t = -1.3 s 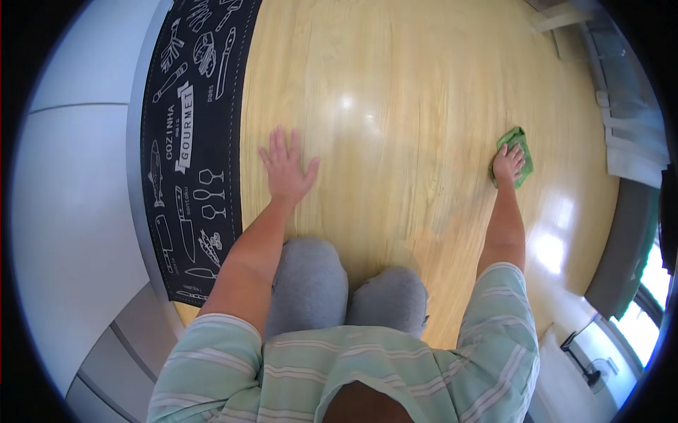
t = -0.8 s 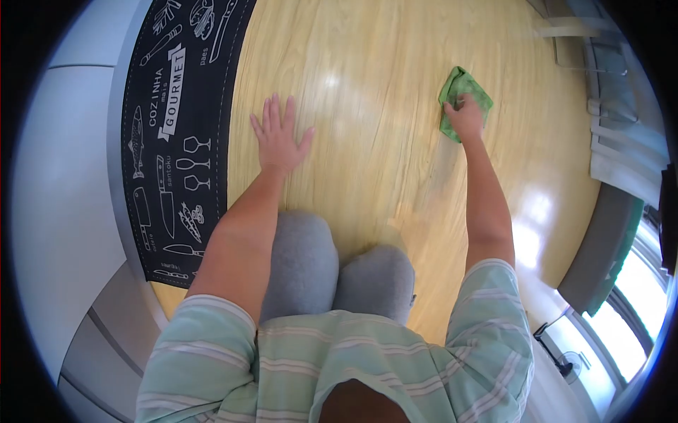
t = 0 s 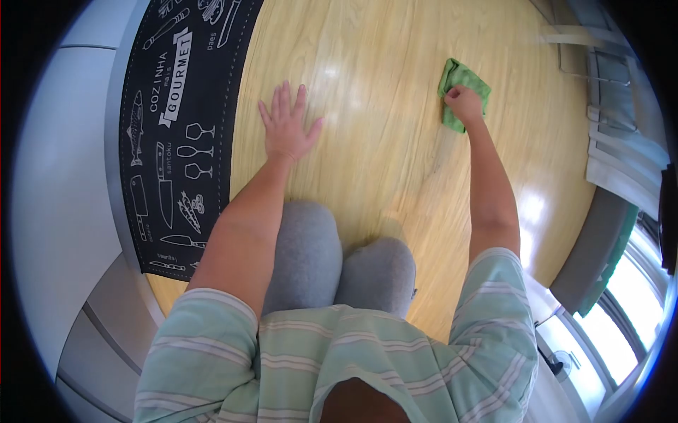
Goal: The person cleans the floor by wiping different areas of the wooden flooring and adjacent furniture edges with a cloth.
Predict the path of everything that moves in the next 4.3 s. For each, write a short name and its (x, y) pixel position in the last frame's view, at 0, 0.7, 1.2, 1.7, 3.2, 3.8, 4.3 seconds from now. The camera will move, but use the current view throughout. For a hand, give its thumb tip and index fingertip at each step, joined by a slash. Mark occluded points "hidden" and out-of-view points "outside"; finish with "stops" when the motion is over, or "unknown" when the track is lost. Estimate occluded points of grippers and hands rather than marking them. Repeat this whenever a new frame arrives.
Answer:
green cleaning cloth: (463, 93) (462, 94) (452, 86) (340, 66) (522, 171) (475, 280) (494, 166)
right hand: (448, 96)/(451, 95) (447, 95)/(450, 96) (432, 77)/(451, 70) (321, 81)/(331, 49) (522, 161)/(531, 165) (486, 273)/(480, 286) (492, 156)/(502, 153)

